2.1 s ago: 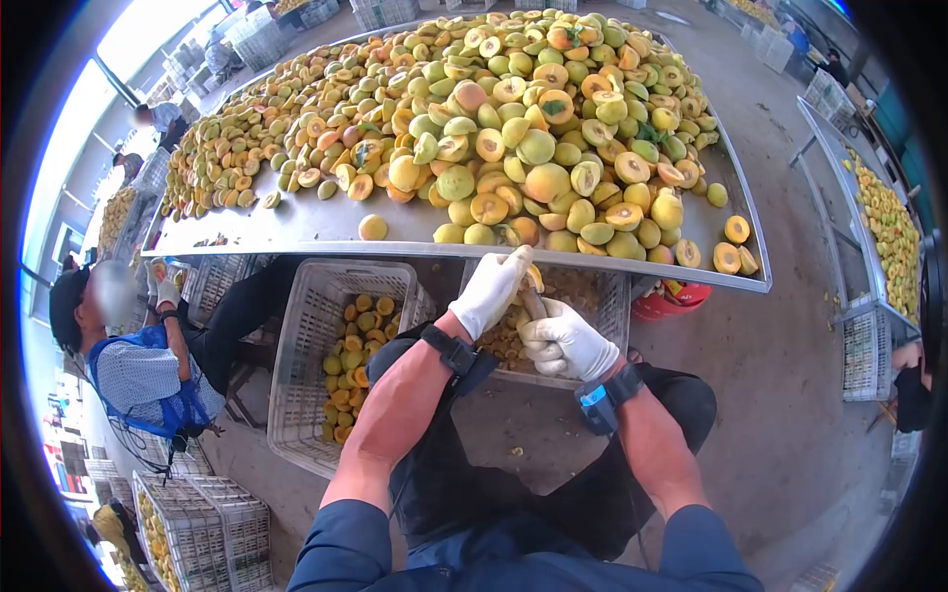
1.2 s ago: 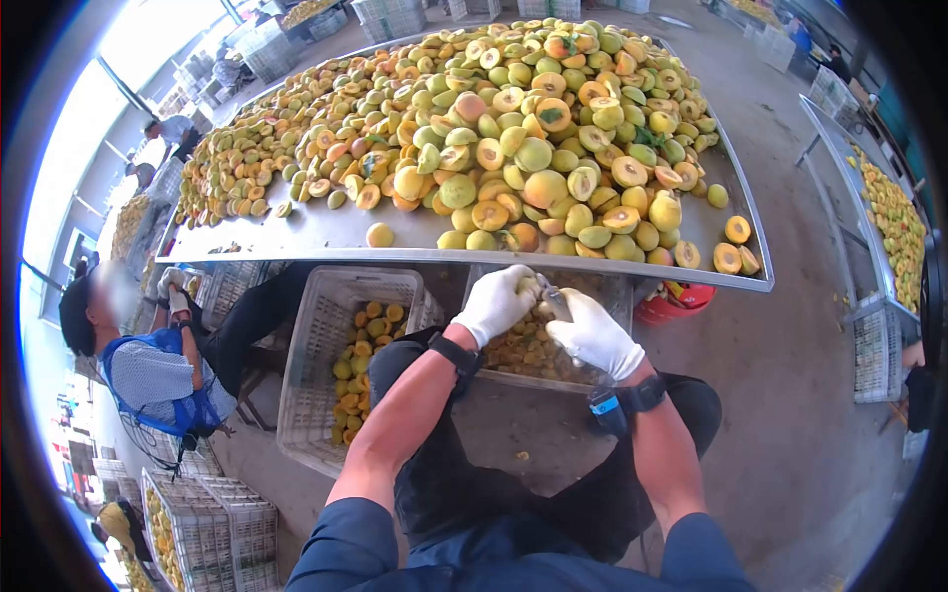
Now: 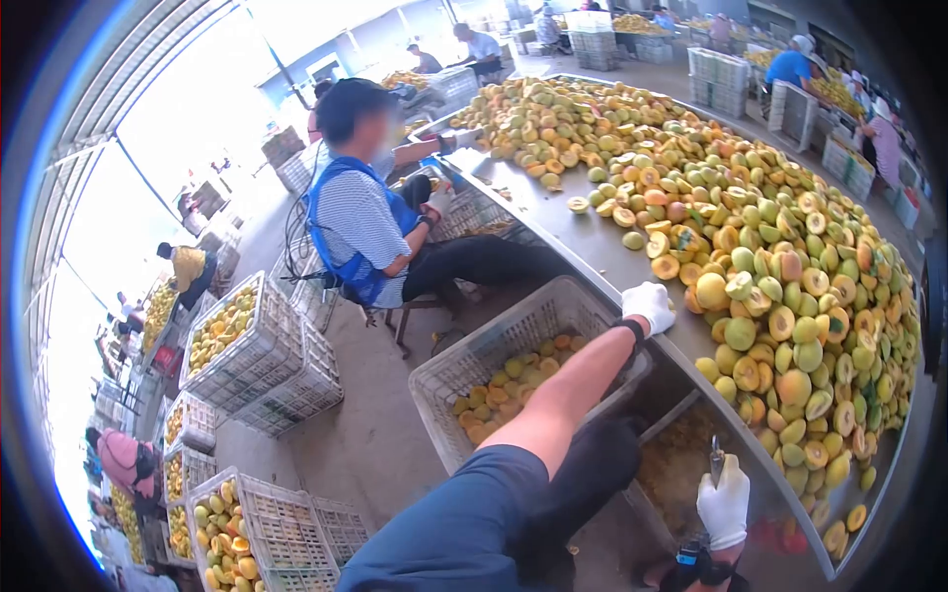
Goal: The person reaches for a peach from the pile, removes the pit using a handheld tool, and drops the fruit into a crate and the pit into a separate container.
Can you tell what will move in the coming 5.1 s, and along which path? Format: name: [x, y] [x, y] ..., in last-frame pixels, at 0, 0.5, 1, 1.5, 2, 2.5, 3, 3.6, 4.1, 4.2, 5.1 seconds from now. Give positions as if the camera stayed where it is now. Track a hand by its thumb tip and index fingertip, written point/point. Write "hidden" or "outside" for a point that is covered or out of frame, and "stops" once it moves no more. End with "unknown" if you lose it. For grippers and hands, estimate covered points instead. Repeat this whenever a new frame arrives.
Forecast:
metal pitting tool: [717, 460] [716, 457] [734, 468] [729, 460] [730, 454] [732, 461] [721, 464] [734, 477] [723, 481] [722, 479] [732, 491]
yellow peach half: hidden [698, 338] [725, 411] [736, 430] [735, 434] [743, 438] [740, 444] [742, 458] [742, 450] [742, 454] [741, 430]
left hand: [672, 313]/[661, 305] [692, 295]/[713, 338] [739, 378]/[737, 412] [747, 396]/[755, 433] [742, 406]/[753, 427] [757, 416]/[757, 433] [752, 418]/[751, 441] [755, 443]/[749, 461] [752, 435]/[747, 452] [753, 438]/[747, 458] [742, 443]/[742, 428]
right hand: [710, 477]/[719, 465] [701, 477]/[706, 460] [723, 477]/[736, 457] [723, 470]/[738, 454] [721, 470]/[738, 450] [717, 474]/[726, 465] [703, 477]/[711, 461] [714, 496]/[718, 492] [705, 498]/[713, 489] [708, 497]/[712, 487] [722, 511]/[722, 489]

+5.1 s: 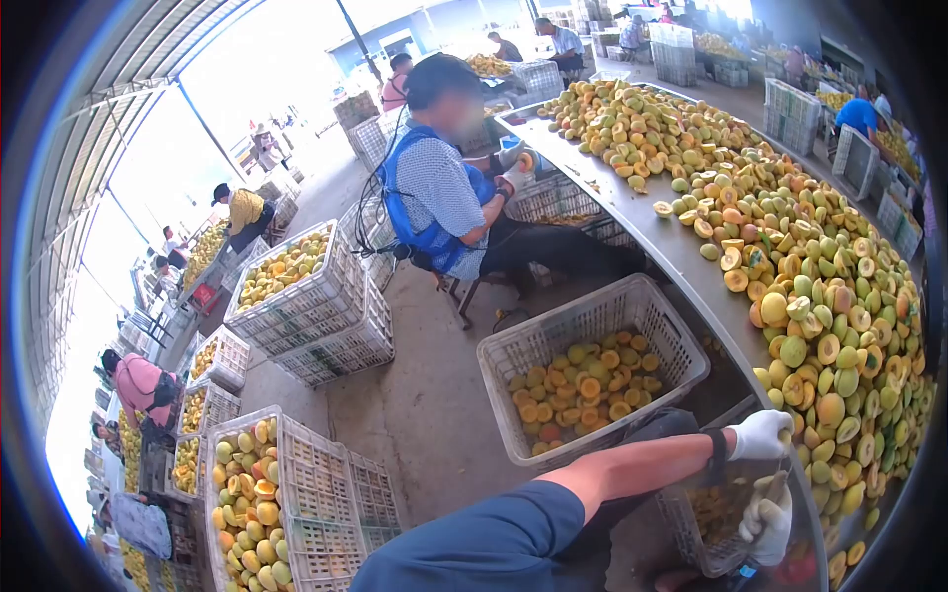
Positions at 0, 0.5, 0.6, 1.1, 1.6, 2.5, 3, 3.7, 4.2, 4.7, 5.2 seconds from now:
metal pitting tool: [776, 485] [778, 479] [778, 478] [780, 472] [773, 468] [774, 462] [772, 453] [763, 455] [753, 462] [758, 458] [793, 454]
yellow peach half: [785, 437] [780, 397] [758, 371] hidden hidden hidden hidden hidden hidden hidden hidden
yellow-green peach half: [761, 379] [761, 379] [761, 379] [761, 379] [767, 389] [778, 411] [788, 428] [777, 433] [769, 438] [781, 441] [807, 436]
left hand: [785, 447]/[785, 435] [785, 421]/[780, 389] [762, 395]/[755, 363] [739, 358]/[729, 346] [762, 387]/[758, 373] [782, 388]/[798, 397] [797, 406]/[806, 419] [788, 411]/[794, 419] [783, 424]/[784, 432] [800, 427]/[805, 427] [817, 412]/[818, 425]
right hand: [766, 503]/[767, 484] [770, 492]/[776, 472] [772, 487]/[774, 472] [761, 491]/[762, 479] [760, 482]/[762, 472] [762, 475]/[772, 466] [762, 462]/[773, 459] [756, 467]/[766, 460] [746, 475]/[759, 462] [745, 471]/[745, 464] [779, 467]/[775, 464]

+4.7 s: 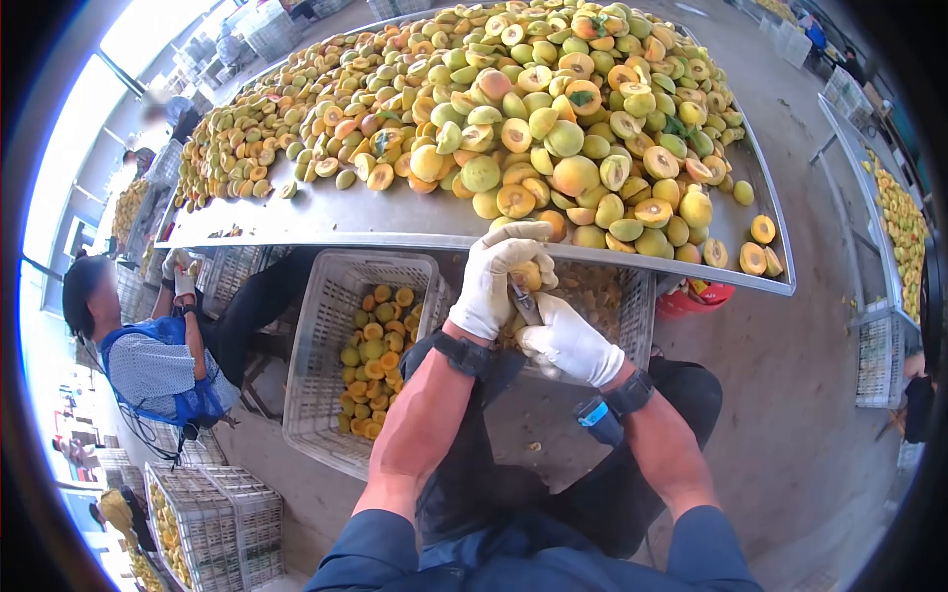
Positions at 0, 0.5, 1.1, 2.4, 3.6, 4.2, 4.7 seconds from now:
metal pitting tool: [526, 306] [549, 277] [540, 293] hidden hidden [601, 311] [587, 315]
yellow-green peach half: [526, 275] [549, 244] [545, 264] [383, 265] [544, 262] hidden hidden
left hand: [532, 244]/[544, 233] [529, 217]/[558, 216] [532, 235]/[557, 257] [360, 242]/[391, 254] [549, 265]/[556, 267] [490, 171]/[490, 160] [466, 206]/[457, 191]
right hand: [523, 332]/[519, 324] [545, 304]/[539, 305] [540, 327]/[536, 326] [594, 328]/[580, 279] [599, 330]/[598, 310] [624, 331]/[614, 297] [608, 331]/[595, 298]

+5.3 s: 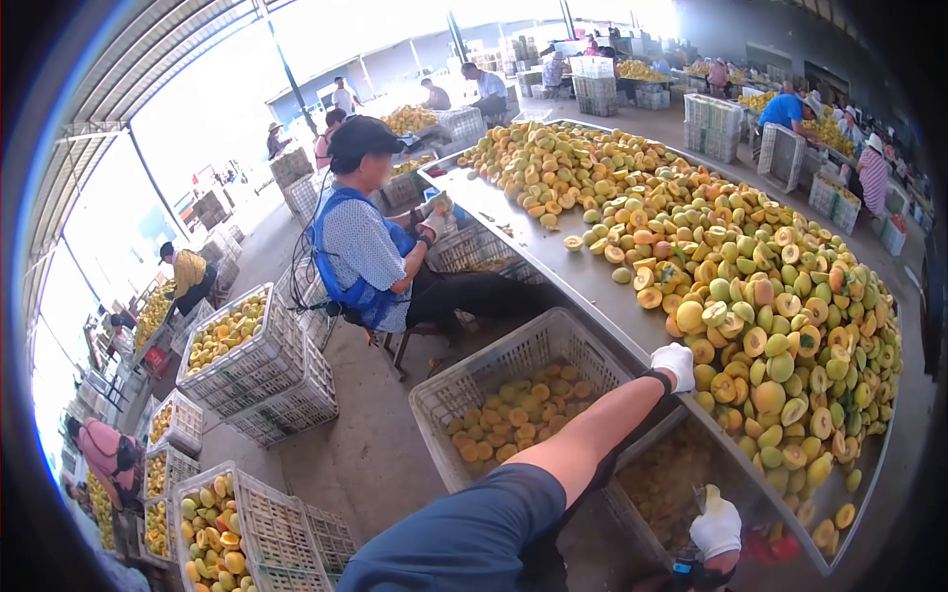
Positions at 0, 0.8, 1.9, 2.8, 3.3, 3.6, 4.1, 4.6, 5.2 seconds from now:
metal pitting tool: [701, 497] [700, 488] [728, 456] [716, 454] [709, 462] [707, 474] hidden hidden [698, 466]
large green-skinned peach half: hidden [694, 347] [736, 426] [738, 431] [735, 445] [739, 443] [731, 449] [739, 443] [726, 428]
left hand: [687, 381]/[681, 369] [687, 342]/[701, 338] [721, 402]/[736, 407] [723, 411]/[735, 416] [731, 433]/[734, 439] [733, 436]/[734, 441] [730, 432]/[725, 442] [733, 434]/[732, 437] [726, 438]/[728, 436]
right hand: [704, 516]/[710, 492] [701, 506]/[706, 482] [716, 471]/[738, 449] [709, 467]/[720, 461] [705, 479]/[713, 473] [701, 480]/[710, 474] [684, 477]/[694, 472] [681, 479]/[689, 468] [680, 476]/[680, 465]

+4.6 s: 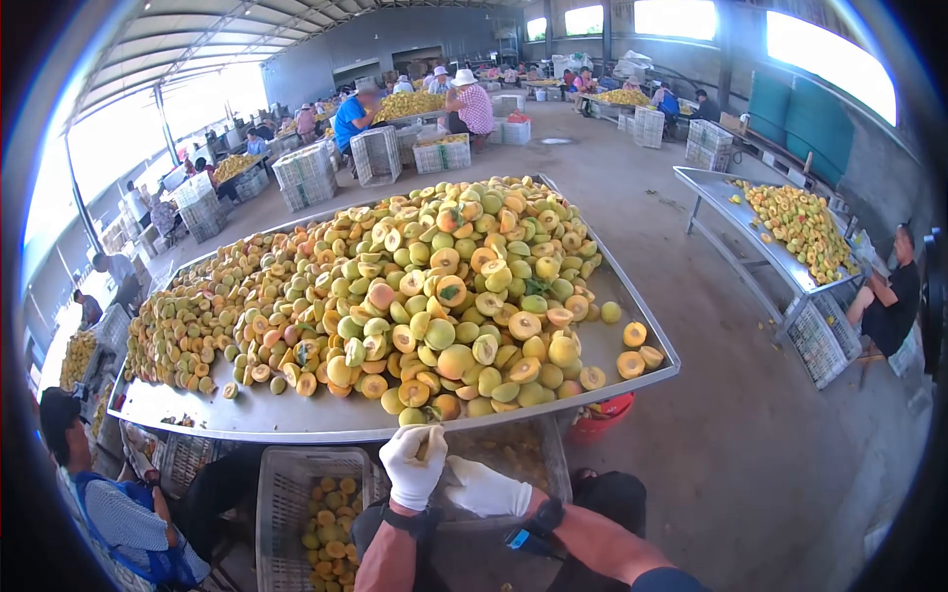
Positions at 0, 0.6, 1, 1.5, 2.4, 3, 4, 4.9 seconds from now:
metal pitting tool: hidden [439, 474] [439, 476] [444, 456] [446, 460] [442, 469] [474, 463] [476, 483]
large green-skinned peach half: [425, 445] [414, 444] [433, 455] [434, 433] [435, 431] [431, 444] [462, 448] hidden
left hand: [433, 430]/[435, 432] [435, 436]/[436, 432] [439, 437]/[442, 443] [429, 417]/[438, 418] [436, 423]/[440, 415] [432, 438]/[446, 430] [465, 459]/[458, 430] [406, 429]/[397, 412]
right hand: [445, 490]/[443, 476] [434, 495]/[427, 486] [435, 492]/[433, 476] [442, 479]/[436, 469] [444, 480]/[443, 473] [447, 490]/[444, 487] [481, 484]/[456, 455] [491, 488]/[473, 473]

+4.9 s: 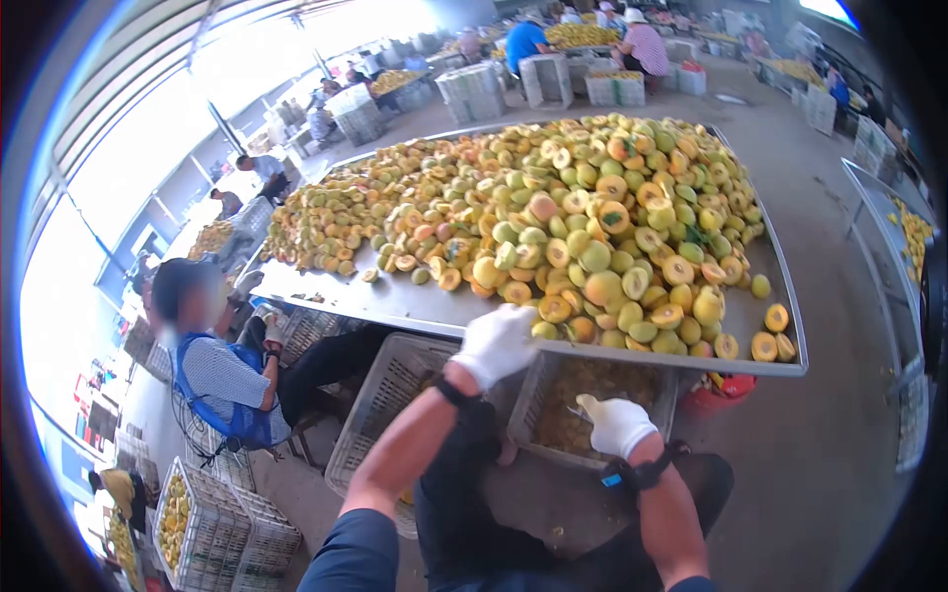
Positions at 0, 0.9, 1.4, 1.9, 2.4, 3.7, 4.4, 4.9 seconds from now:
metal pitting tool: [584, 414] [592, 403] [582, 362] [579, 354] [571, 371] [573, 371] [555, 384] [588, 404]
large orange peach half: hidden [575, 288] [560, 338] [563, 340] [563, 356] [570, 340] [560, 356] [512, 348]
left hand: [537, 338]/[534, 319] [571, 294]/[580, 278] [535, 316]/[573, 316] [543, 333]/[573, 313] [551, 333]/[582, 333] [575, 337]/[588, 325] [563, 344]/[577, 343] [517, 339]/[519, 324]
right hand: [596, 423]/[585, 404] [607, 420]/[595, 389] [582, 380]/[591, 355] [578, 372]/[588, 362] [576, 388]/[582, 376] [562, 389]/[563, 385] [555, 407]/[548, 405] [602, 425]/[595, 391]

